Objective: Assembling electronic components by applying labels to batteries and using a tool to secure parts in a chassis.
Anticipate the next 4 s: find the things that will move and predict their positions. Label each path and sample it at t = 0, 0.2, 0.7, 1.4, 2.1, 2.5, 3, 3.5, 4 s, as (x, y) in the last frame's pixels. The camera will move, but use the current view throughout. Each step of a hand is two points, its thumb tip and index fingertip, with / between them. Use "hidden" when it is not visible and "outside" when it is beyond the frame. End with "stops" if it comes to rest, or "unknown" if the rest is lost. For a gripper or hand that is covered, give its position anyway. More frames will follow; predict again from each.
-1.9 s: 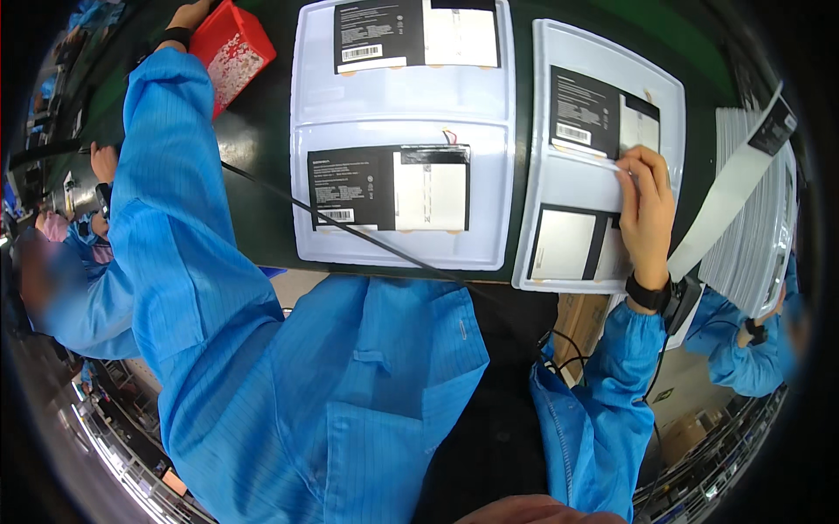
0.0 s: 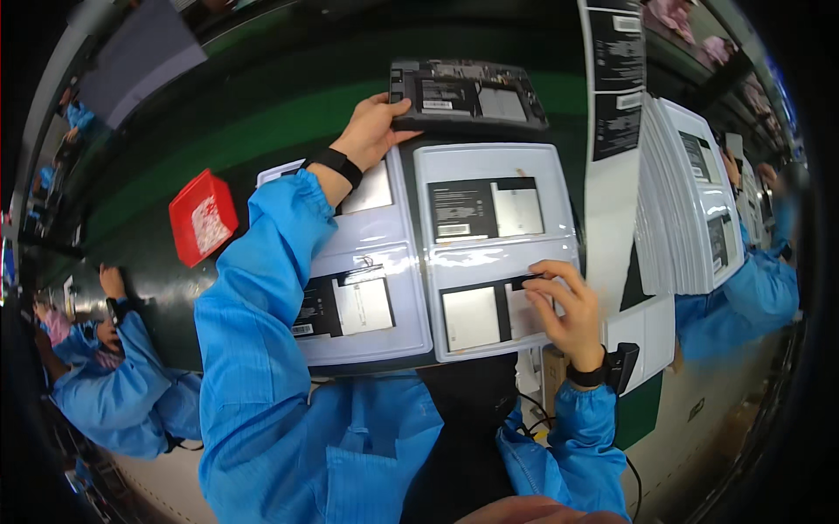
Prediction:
dark tablet chassis with battery: (468, 98) (485, 100) (507, 109) (517, 120) stops
long strip of black labels: (613, 144) (613, 144) (613, 144) (606, 155) (608, 129) (606, 219) stops
black barcode label: (617, 124) (617, 124) (617, 124) (616, 122) (622, 117) (539, 278) (459, 380) (491, 335) (479, 326)
black barcode label: (617, 52) (617, 52) (614, 51) (609, 48) (586, 40) hidden hidden hidden hidden
left hand: (406, 99)/(407, 95) (427, 100)/(415, 92) (457, 122)/(432, 108) (624, 66)/(624, 72) (592, 42)/(601, 66) (493, 298)/(505, 277) (431, 370)/(440, 364) (422, 341)/(431, 318) (421, 341)/(434, 319)
right hand: (539, 292)/(538, 282) (541, 314)/(544, 302) (513, 434)/(538, 451) (643, 93)/(641, 77) (674, 122)/(674, 113) (568, 336)/(569, 330) (489, 389)/(492, 369) (517, 337)/(516, 338) (507, 328)/(507, 329)

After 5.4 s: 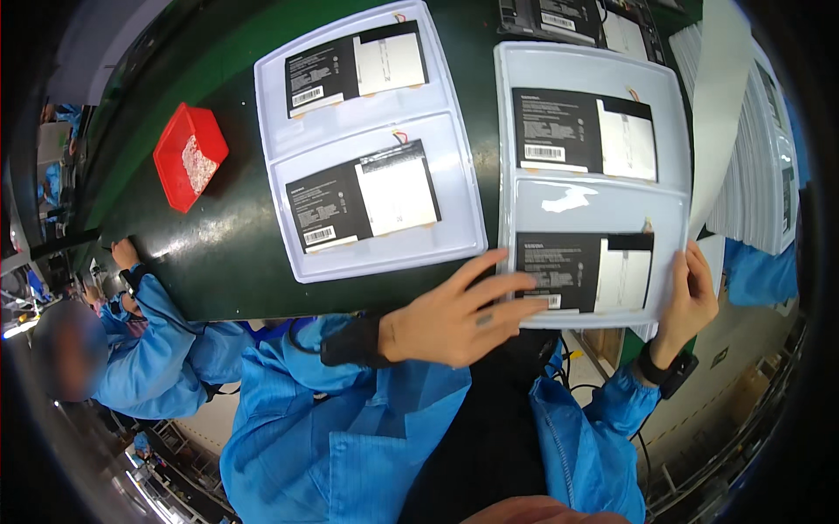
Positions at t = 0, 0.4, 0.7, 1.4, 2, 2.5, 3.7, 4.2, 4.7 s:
long strip of black labels: (721, 105) (721, 105) (721, 105) (721, 105) (733, 84) (713, 95) (713, 162) (703, 116) (709, 97)
black barcode label: (556, 271) (549, 290) (390, 246) (320, 229) stops
black barcode label: hidden hidden hidden hidden hidden (725, 95) (693, 273) (767, 326) (592, 274)
black barcode label: hidden hidden hidden hidden hidden hidden (709, 185) (698, 128) (705, 105)
white tray with two batteries: (596, 183) (597, 183) (445, 129) (364, 139) stops
left hand: (510, 335)/(510, 322) (496, 348)/(501, 333) (372, 312)/(370, 298) (323, 286)/(303, 275) (350, 278)/(321, 257) (679, 256)/(681, 142) (717, 221)/(720, 211) (711, 187)/(687, 139) (585, 259)/(585, 240)
right hand: (684, 258)/(686, 250) (693, 263)/(696, 252) (599, 187)/(602, 169) (481, 206)/(480, 177) (718, 178)/(744, 163) (658, 305)/(667, 286) (713, 247)/(723, 241) (786, 352)/(784, 334) (635, 302)/(672, 214)

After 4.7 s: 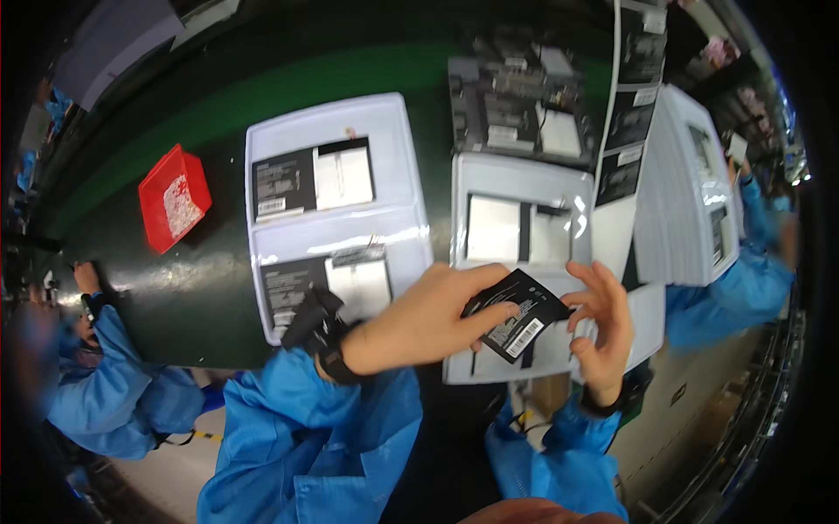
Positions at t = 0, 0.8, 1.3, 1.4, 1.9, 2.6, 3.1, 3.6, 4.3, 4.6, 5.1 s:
long strip of black labels: (625, 151) (625, 151) (625, 151) (625, 151) (625, 151) (614, 133) (606, 117) (628, 132) stops
black barcode label: (516, 314) (497, 227) (494, 229) (495, 228) (500, 234) stops
black barcode label: (620, 174) (620, 174) (620, 174) (620, 174) (620, 174) (612, 187) (620, 205) (579, 268) (461, 346) (469, 339) (480, 339)
left hand: (514, 309)/(514, 295) (442, 230)/(452, 211) (436, 241)/(466, 229) (436, 244)/(468, 233) (528, 307)/(540, 223) (625, 120)/(635, 130) (609, 122)/(615, 129) (518, 287)/(522, 241) (471, 346)/(484, 321) (466, 342)/(471, 323) (460, 332)/(461, 318)
right hand: (561, 337)/(590, 266) (524, 230)/(521, 235) (521, 235)/(520, 238) (526, 234)/(527, 235) (580, 265)/(580, 251) (644, 167)/(645, 157) (648, 197)/(656, 194) (612, 315)/(610, 303) (501, 343)/(504, 328) (508, 339)/(508, 331) (510, 344)/(514, 335)

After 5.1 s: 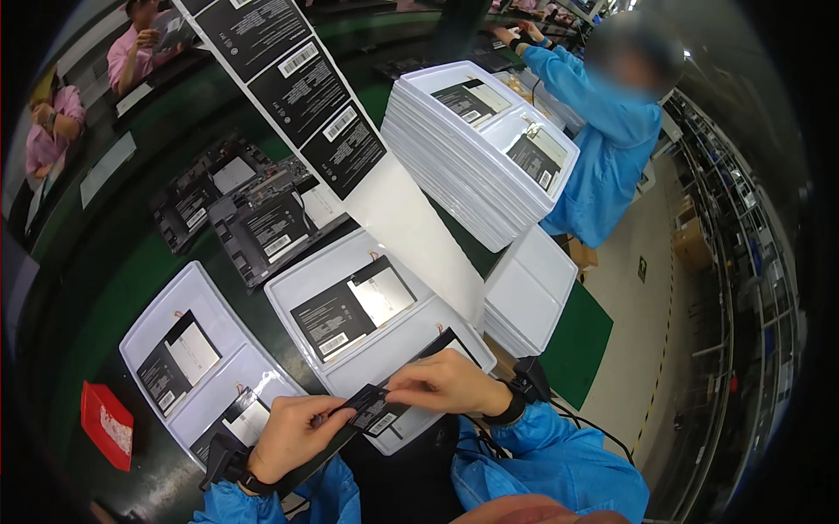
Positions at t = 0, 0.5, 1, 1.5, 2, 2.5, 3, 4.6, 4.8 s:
black barcode label: (332, 321) (332, 321) (332, 321) (332, 321) (332, 321) (332, 321) (332, 321) (156, 365) (162, 373)
black barcode label: (375, 409) (425, 381) (417, 386) (443, 369) (422, 400) (416, 396) (412, 398) (227, 438) (225, 440)
white tray with two batteries: (378, 335) (378, 335) (378, 335) (378, 335) (378, 335) (378, 335) (378, 335) (212, 363) (215, 374)
left hand: (351, 416)/(346, 404) (336, 415)/(334, 406) (331, 408)/(333, 401) (350, 424)/(352, 406) (352, 425)/(351, 406) (363, 432)/(359, 403) (397, 441)/(388, 405) (200, 461)/(181, 445) (209, 462)/(193, 449)
right hand: (395, 401)/(396, 390) (449, 370)/(451, 366) (441, 375)/(443, 373) (467, 361)/(465, 362) (441, 385)/(442, 384) (436, 385)/(439, 386) (471, 358)/(477, 349) (323, 391)/(314, 362) (315, 400)/(297, 370)

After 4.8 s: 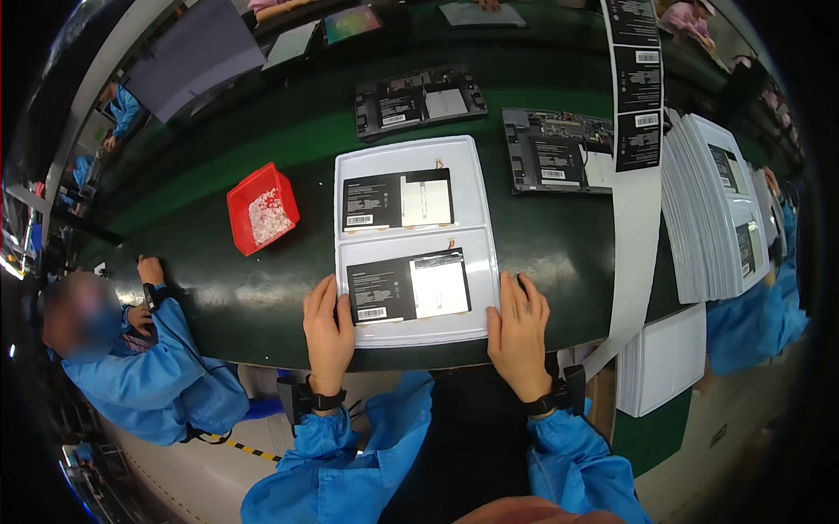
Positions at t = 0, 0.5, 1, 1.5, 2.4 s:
black barcode label: (371, 202) (412, 257) (458, 333) (656, 307) (730, 158)
black barcode label: (380, 291) (454, 342) (527, 410) (693, 410) (764, 241)
white tray with two batteries: (414, 236) (462, 280) (514, 335) (698, 307) (744, 198)
white tray with two batteries: hidden (462, 281) (522, 331) (691, 310) (740, 201)
left hand: (345, 298)/(338, 278) (397, 200)/(387, 185) (410, 276)/(401, 273) (440, 234)/(451, 245) (461, 254)/(462, 260)
right hand: (493, 312)/(502, 278) (567, 322)/(582, 298) (553, 413)/(560, 369) (716, 412)/(709, 375) (775, 250)/(770, 238)

